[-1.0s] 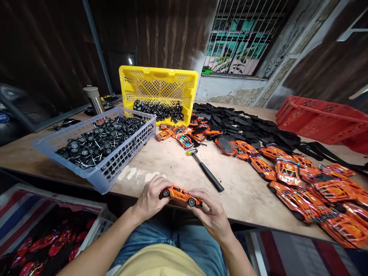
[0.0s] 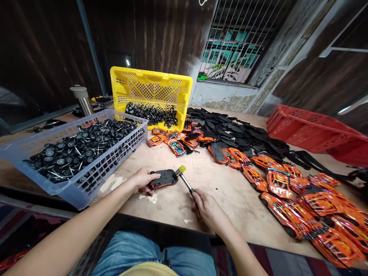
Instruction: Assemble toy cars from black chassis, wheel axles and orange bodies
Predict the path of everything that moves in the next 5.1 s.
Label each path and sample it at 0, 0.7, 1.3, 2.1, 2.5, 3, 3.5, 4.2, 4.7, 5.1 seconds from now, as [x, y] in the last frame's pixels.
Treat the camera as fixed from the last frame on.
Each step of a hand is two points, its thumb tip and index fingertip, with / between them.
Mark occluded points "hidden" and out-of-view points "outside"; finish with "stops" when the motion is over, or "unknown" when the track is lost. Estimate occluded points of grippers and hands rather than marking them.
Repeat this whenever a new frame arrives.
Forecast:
orange toy car with black chassis: [163, 179] [164, 180] [164, 178] [176, 181] [174, 187] [176, 186] [283, 167] [257, 172] stops
yellow-tipped mallet with black handle: [190, 189] [191, 187] [200, 176] [193, 177] [182, 187] [192, 169] [230, 178] stops
orange car body with blue interior: [177, 147] [177, 147] [177, 147] [177, 147] [177, 147] [177, 147] [177, 147] [171, 170] [183, 149] [183, 149]
black car chassis: hidden hidden hidden hidden hidden hidden hidden [185, 144] [188, 141] [149, 174]
left hand: [162, 175]/[158, 178] [164, 175]/[158, 179] [165, 173]/[159, 178] [180, 181]/[181, 191] [180, 184]/[179, 199] [183, 188]/[179, 201] [166, 153]/[172, 147] [159, 163]/[169, 158] [140, 150]/[141, 153] [168, 132]/[167, 131]
right hand: [192, 192]/[192, 204] [201, 193]/[194, 176] [194, 193]/[189, 175] [186, 180]/[191, 171] [191, 191]/[184, 177] [192, 177]/[194, 163] [272, 167]/[278, 160] [212, 167]/[210, 166] [191, 151]/[189, 149] [162, 180]/[159, 180]

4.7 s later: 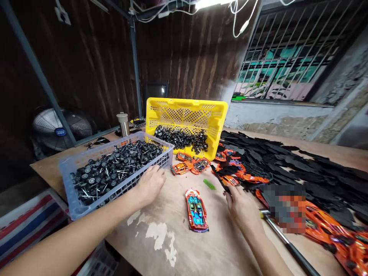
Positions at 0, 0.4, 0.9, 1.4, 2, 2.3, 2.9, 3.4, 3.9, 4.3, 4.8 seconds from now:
black car chassis: [220, 180] [167, 217] [200, 195] [203, 201] [198, 205] [199, 202] [195, 194] [194, 198] [190, 195] [190, 194] [195, 197]
wheel axle with gearbox: hidden hidden hidden [224, 202] [218, 217] [218, 213] [219, 206] [218, 219] [200, 207] [198, 206] [202, 217]
left hand: [161, 181]/[161, 184] [195, 162]/[193, 160] [205, 154]/[202, 151] [216, 187]/[214, 192] [196, 202]/[192, 188] [195, 197]/[188, 186] [191, 190]/[192, 192] [197, 195]/[194, 195] [192, 193]/[190, 198] [196, 196]/[193, 197] [202, 203]/[203, 198]
right hand: [225, 192]/[222, 189] [183, 228]/[178, 227] [219, 213]/[206, 202] [221, 201]/[215, 193] [223, 212]/[217, 200] [199, 213]/[200, 207] [221, 204]/[224, 205] [224, 215]/[221, 215] [200, 206]/[198, 201] [201, 206]/[198, 203] [205, 207]/[208, 192]

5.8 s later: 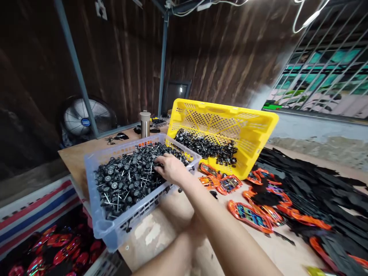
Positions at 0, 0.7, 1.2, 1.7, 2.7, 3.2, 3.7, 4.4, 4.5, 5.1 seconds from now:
orange car body with blue interior: [250, 216] [250, 216] [250, 216] [250, 216] [244, 214] [265, 272] outside [271, 254] stops
black car chassis: hidden hidden [219, 227] [223, 238] [221, 231] [220, 222] [223, 232] [241, 256] [240, 251] [245, 252]
wheel axle with gearbox: hidden hidden [217, 246] [219, 257] [219, 251] [225, 241] [222, 251] hidden hidden hidden
metal axle with two black wheels: hidden [155, 172] [211, 180] [229, 224] [223, 216] [216, 204] [231, 220] [272, 274] outside outside
right hand: [158, 170]/[157, 166] [154, 173]/[158, 170] [213, 185]/[214, 184] [238, 233]/[232, 230] [249, 227]/[244, 218] [286, 260]/[275, 256] [275, 272]/[286, 260] outside outside outside

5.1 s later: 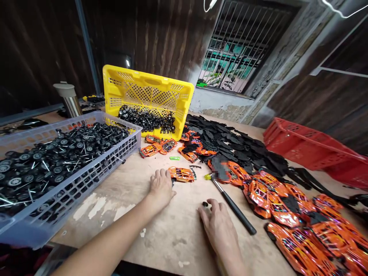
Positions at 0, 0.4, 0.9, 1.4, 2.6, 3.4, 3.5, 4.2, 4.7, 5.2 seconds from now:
orange car body with blue interior: [182, 175] [182, 175] [182, 175] [182, 175] [182, 181] [169, 177] [168, 175] [174, 188] [171, 192] [176, 183]
black car chassis: [172, 182] [172, 193] [170, 202] [171, 196] [163, 182] [165, 175] [164, 175] [174, 171] [173, 174] [173, 176]
wheel axle with gearbox: hidden [167, 206] [167, 216] [167, 211] [166, 194] hidden hidden hidden hidden hidden
metal axle with two black wheels: [206, 205] [196, 194] [176, 187] [175, 183] [164, 170] hidden hidden hidden hidden hidden
left hand: [175, 192]/[170, 173] [174, 182]/[181, 187] [170, 178]/[182, 188] [162, 168]/[182, 183] [160, 167]/[170, 171] [168, 177]/[165, 165] [170, 177]/[167, 165] [174, 178]/[176, 177] [176, 193]/[179, 184] [178, 185]/[179, 179]
right hand: [204, 208]/[206, 205] [193, 194]/[191, 192] [185, 187]/[182, 184] [184, 182]/[186, 185] [181, 175]/[180, 163] [169, 188]/[170, 171] [168, 189]/[171, 170] [176, 177]/[177, 175] [163, 166]/[169, 176] [188, 157]/[179, 166]

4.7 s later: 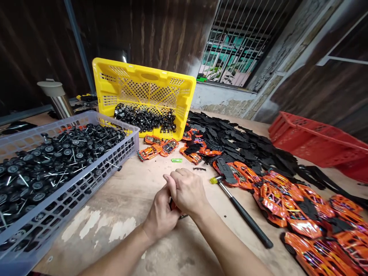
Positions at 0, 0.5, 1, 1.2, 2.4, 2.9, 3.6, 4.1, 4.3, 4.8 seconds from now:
orange car body with blue interior: [175, 205] [181, 195] [178, 204] [175, 208] [186, 209] [194, 210] [190, 213] [187, 222] [183, 228] [189, 212]
black car chassis: [177, 183] [177, 187] hidden hidden [186, 203] [192, 202] hidden hidden hidden [186, 203]
left hand: [181, 205]/[183, 194] [182, 196]/[183, 188] [181, 203]/[186, 195] [177, 204]/[183, 195] [186, 208]/[186, 209] [190, 209]/[193, 205] [192, 203]/[193, 204] [186, 202]/[190, 209] [188, 207]/[191, 218] [193, 214]/[193, 209]
right hand: [165, 174]/[173, 185] [194, 164]/[184, 174] [182, 171]/[179, 180] [171, 172]/[172, 186] [187, 210]/[191, 206] [219, 186]/[206, 199] [208, 197]/[195, 188] [213, 221]/[193, 187] [200, 230]/[191, 186] [198, 192]/[200, 203]

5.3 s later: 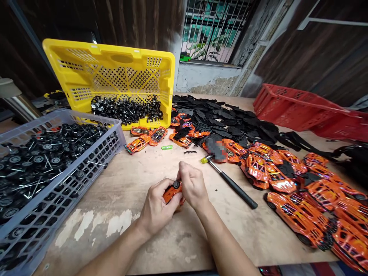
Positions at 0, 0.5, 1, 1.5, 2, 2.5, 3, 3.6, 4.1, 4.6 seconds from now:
orange car body with blue interior: [174, 194] [180, 201] [180, 199] [195, 205] [190, 206] [191, 208] [185, 195] [187, 195] [181, 187] hidden
black car chassis: [178, 188] [180, 190] [180, 187] [196, 198] [193, 197] [190, 196] [186, 200] [187, 202] [187, 198] hidden
left hand: [178, 192]/[180, 192] [183, 197]/[187, 193] [178, 192]/[183, 189] [195, 211]/[194, 202] [191, 205]/[190, 202] [182, 192]/[183, 185] [182, 202]/[184, 199] [181, 202]/[185, 198] [188, 201]/[183, 184] [187, 209]/[186, 214]
right hand: [185, 161]/[182, 179] [199, 170]/[190, 187] [185, 193]/[184, 189] [201, 210]/[201, 192] [198, 208]/[195, 202] [199, 214]/[196, 198] [189, 200]/[185, 192] [193, 200]/[189, 190] [200, 193]/[199, 180] [170, 186]/[177, 189]

